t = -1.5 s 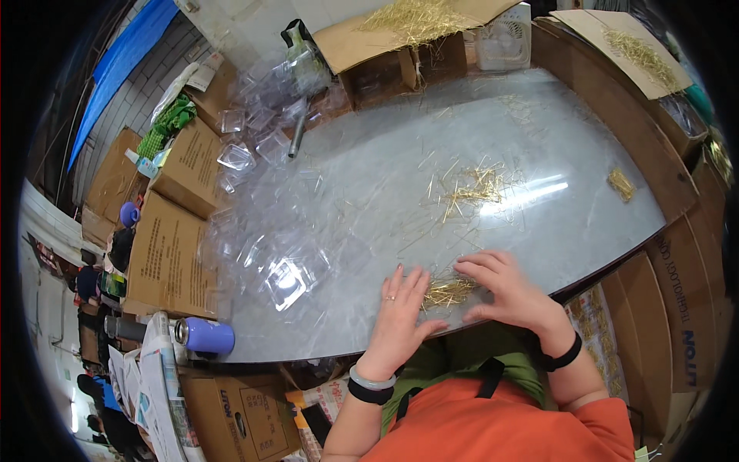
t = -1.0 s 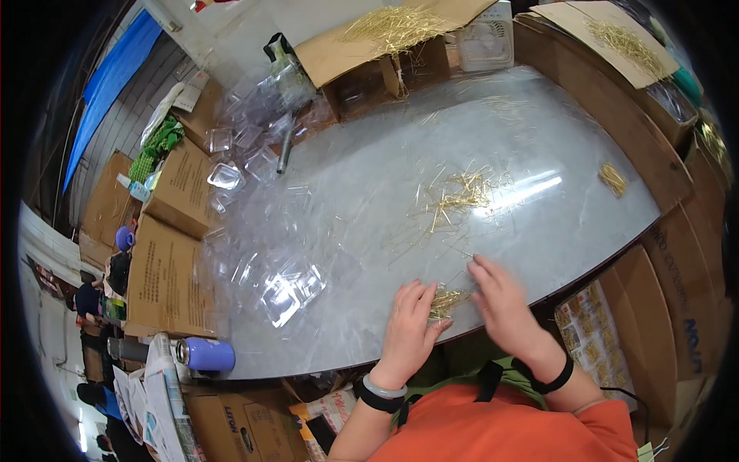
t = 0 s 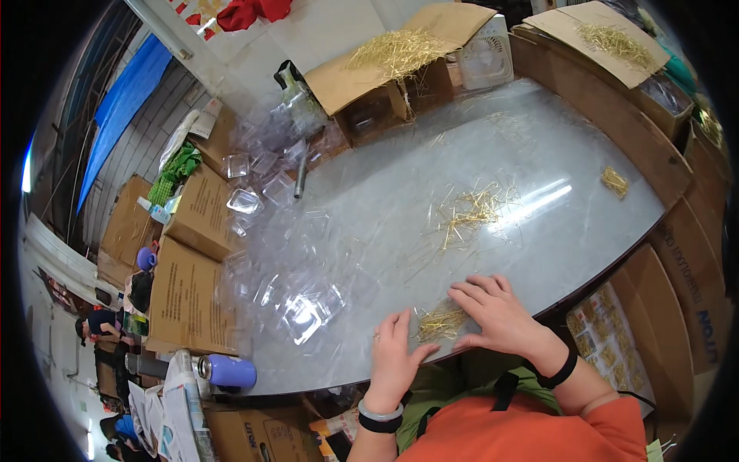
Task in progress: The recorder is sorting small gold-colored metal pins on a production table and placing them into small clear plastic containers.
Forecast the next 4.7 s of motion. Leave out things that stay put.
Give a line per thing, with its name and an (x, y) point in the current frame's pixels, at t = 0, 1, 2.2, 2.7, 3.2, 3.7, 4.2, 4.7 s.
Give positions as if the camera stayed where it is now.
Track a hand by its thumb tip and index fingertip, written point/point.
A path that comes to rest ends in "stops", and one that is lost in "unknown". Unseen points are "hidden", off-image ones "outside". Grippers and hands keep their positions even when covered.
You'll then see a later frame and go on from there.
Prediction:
small bunch of gold pins: (440, 323) (435, 325) (456, 314) (463, 314) (468, 323) (459, 320) (451, 319) (452, 318)
left hand: (430, 344)/(406, 309) (431, 339)/(425, 301) (459, 348)/(430, 298) (459, 332)/(451, 305) (464, 341)/(454, 306) (456, 336)/(447, 303) (452, 334)/(439, 300) (451, 335)/(441, 299)
right hand: (458, 338)/(451, 294) (456, 336)/(444, 311) (476, 325)/(465, 287) (493, 298)/(488, 276) (486, 333)/(484, 301) (475, 331)/(460, 298) (476, 324)/(458, 290) (479, 322)/(455, 293)

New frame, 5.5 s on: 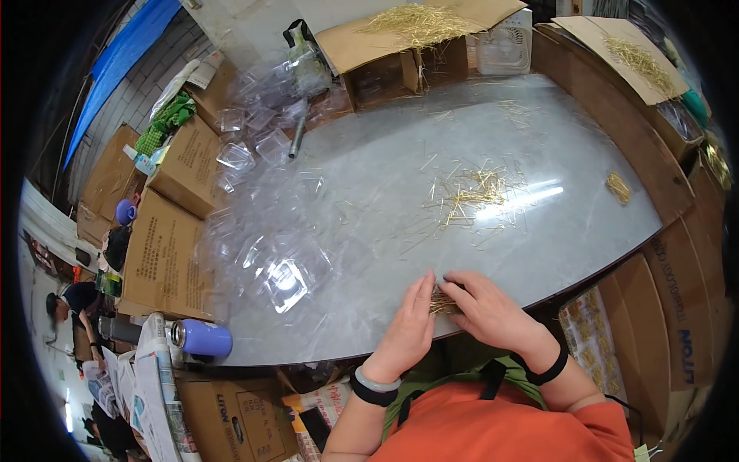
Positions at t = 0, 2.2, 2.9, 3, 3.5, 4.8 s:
left hand: (430, 315)/(429, 270) (437, 315)/(433, 272) (425, 324)/(411, 281) (418, 330)/(404, 296) (462, 337)/(438, 308) (427, 362)/(421, 363)
right hand: (455, 319)/(443, 284) (454, 315)/(443, 285) (462, 309)/(449, 285) (465, 307)/(452, 283) (463, 309)/(453, 284) (460, 314)/(442, 295)

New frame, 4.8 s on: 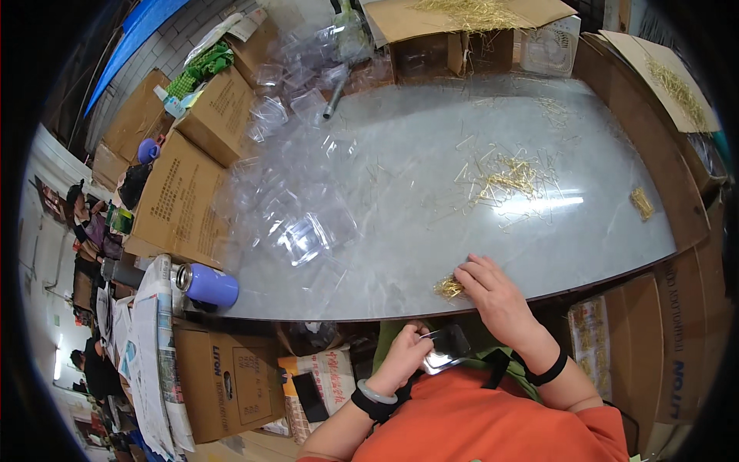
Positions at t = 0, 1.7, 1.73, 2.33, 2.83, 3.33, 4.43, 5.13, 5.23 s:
small clear plastic container: (445, 349) (461, 286) (462, 285) (460, 287) (453, 287) (454, 291) (441, 290) stops
left hand: (432, 339)/(426, 340) (459, 308)/(446, 271) (459, 307)/(445, 270) (464, 303)/(455, 265) (456, 304)/(443, 264) (457, 306)/(444, 264) (459, 314)/(438, 263) stops
right hand: (475, 294)/(460, 271) (477, 290)/(478, 253) (482, 286)/(482, 251) (479, 273)/(474, 255) (460, 302)/(463, 262) (453, 304)/(459, 270) (438, 300)/(448, 275) (439, 287)/(449, 272) (441, 287)/(449, 275)

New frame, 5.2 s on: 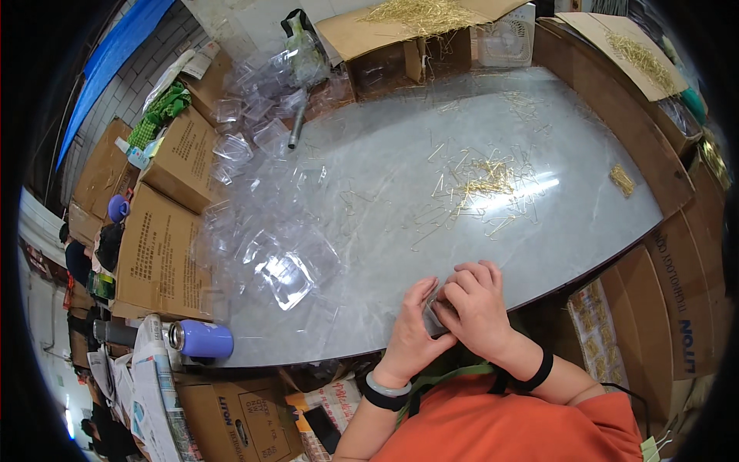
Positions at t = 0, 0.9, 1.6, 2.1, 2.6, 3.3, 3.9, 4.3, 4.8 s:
small bunch of gold pins: hidden (441, 307) (441, 300) (461, 294) (460, 295) (467, 289) (400, 291) (393, 295) (404, 286)
small clear plastic container: (433, 310) (445, 305) (444, 302) (462, 295) (460, 296) (468, 289) (401, 291) (393, 295) (405, 288)
loose pile of gold pins: (487, 181) (487, 181) (487, 181) (487, 181) (487, 181) (496, 173) (479, 208) (486, 199) (492, 204)
left hand: (457, 330)/(427, 280) (449, 330)/(436, 279) (439, 308)/(432, 277) (446, 311)/(445, 282) (448, 312)/(448, 284) (459, 317)/(454, 282) (397, 315)/(384, 286) (415, 336)/(410, 323) (412, 308)/(389, 277)
right hand: (437, 305)/(443, 293) (451, 332)/(447, 293) (456, 322)/(449, 280) (471, 315)/(470, 278) (477, 300)/(468, 281) (465, 223)/(461, 198) (453, 301)/(450, 259) (465, 282)/(462, 250) (428, 306)/(411, 291)

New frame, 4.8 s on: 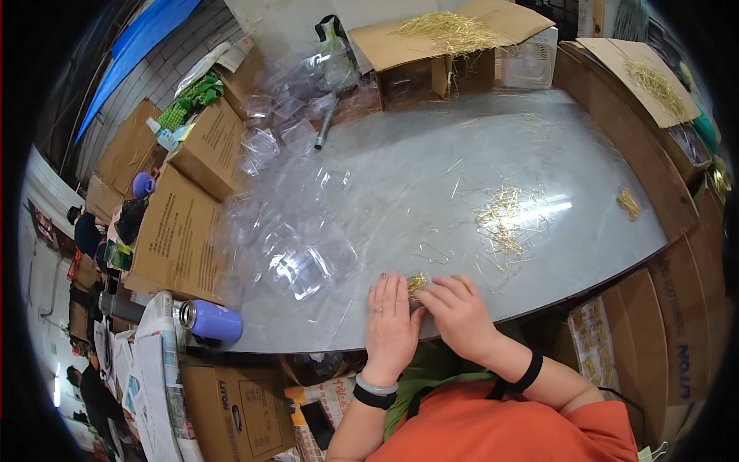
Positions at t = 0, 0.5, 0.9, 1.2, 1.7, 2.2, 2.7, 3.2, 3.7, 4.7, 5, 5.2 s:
small bunch of gold pins: (416, 286) (420, 289) (422, 290) (421, 293) (413, 284) (386, 274) stops
small clear plastic container: (416, 289) (422, 292) (422, 292) (421, 295) (413, 285) (386, 275) stops
loose pile of gold pins: (505, 217) (505, 217) (505, 217) (505, 217) (504, 211) (501, 207) (481, 239) (479, 275) (464, 282) (475, 291) (482, 291) (483, 297)
left hand: (420, 310)/(402, 278) (426, 312)/(407, 280) (429, 312)/(409, 280) (427, 315)/(410, 282) (417, 306)/(399, 278) (449, 323)/(442, 294) (453, 312)/(435, 279) (458, 316)/(437, 274) (464, 314)/(456, 280) (473, 313)/(469, 278) stops
right hand: (436, 309)/(421, 292) (438, 274)/(443, 269) (439, 286)/(439, 283) (431, 308)/(428, 287) (475, 287)/(487, 248) (473, 287)/(476, 250) (478, 278)/(474, 258) (500, 291)/(506, 262) (480, 275)/(482, 258) (492, 286)/(480, 262) (476, 249)/(462, 229) (447, 280)/(424, 269)

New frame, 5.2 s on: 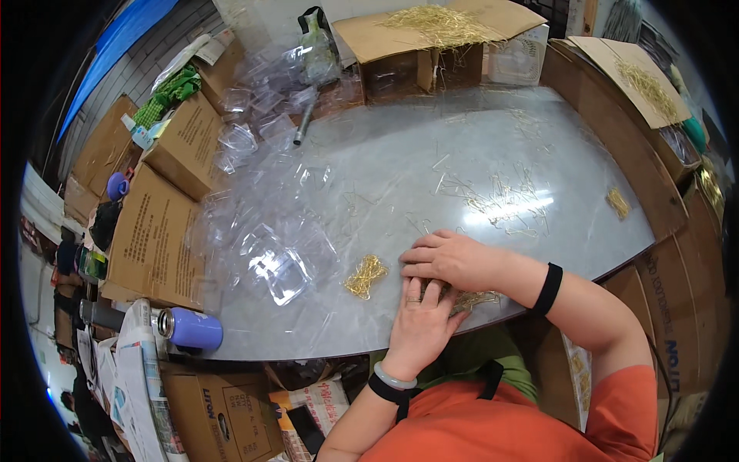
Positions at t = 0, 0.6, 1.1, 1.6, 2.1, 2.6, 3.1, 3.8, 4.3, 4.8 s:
loose pile of gold pins: (471, 298) (468, 290) (466, 293) (471, 296) (464, 296) (463, 298) (453, 300) (467, 290) (473, 278) (489, 275)
left hand: (462, 313)/(458, 280) (462, 312)/(444, 268) (457, 316)/(452, 276) (463, 314)/(453, 270) (452, 314)/(449, 275) (450, 315)/(449, 280) (440, 317)/(436, 268) (430, 318)/(419, 287) (442, 319)/(441, 282) (451, 312)/(448, 270)
right hand: (434, 281)/(410, 270) (498, 298)/(495, 274) (484, 263)/(473, 241) (488, 298)/(468, 277) (467, 308)/(468, 261) (484, 293)/(469, 265) (462, 310)/(453, 278) (462, 310)/(460, 277) (467, 297)/(466, 273) (496, 290)/(493, 253)

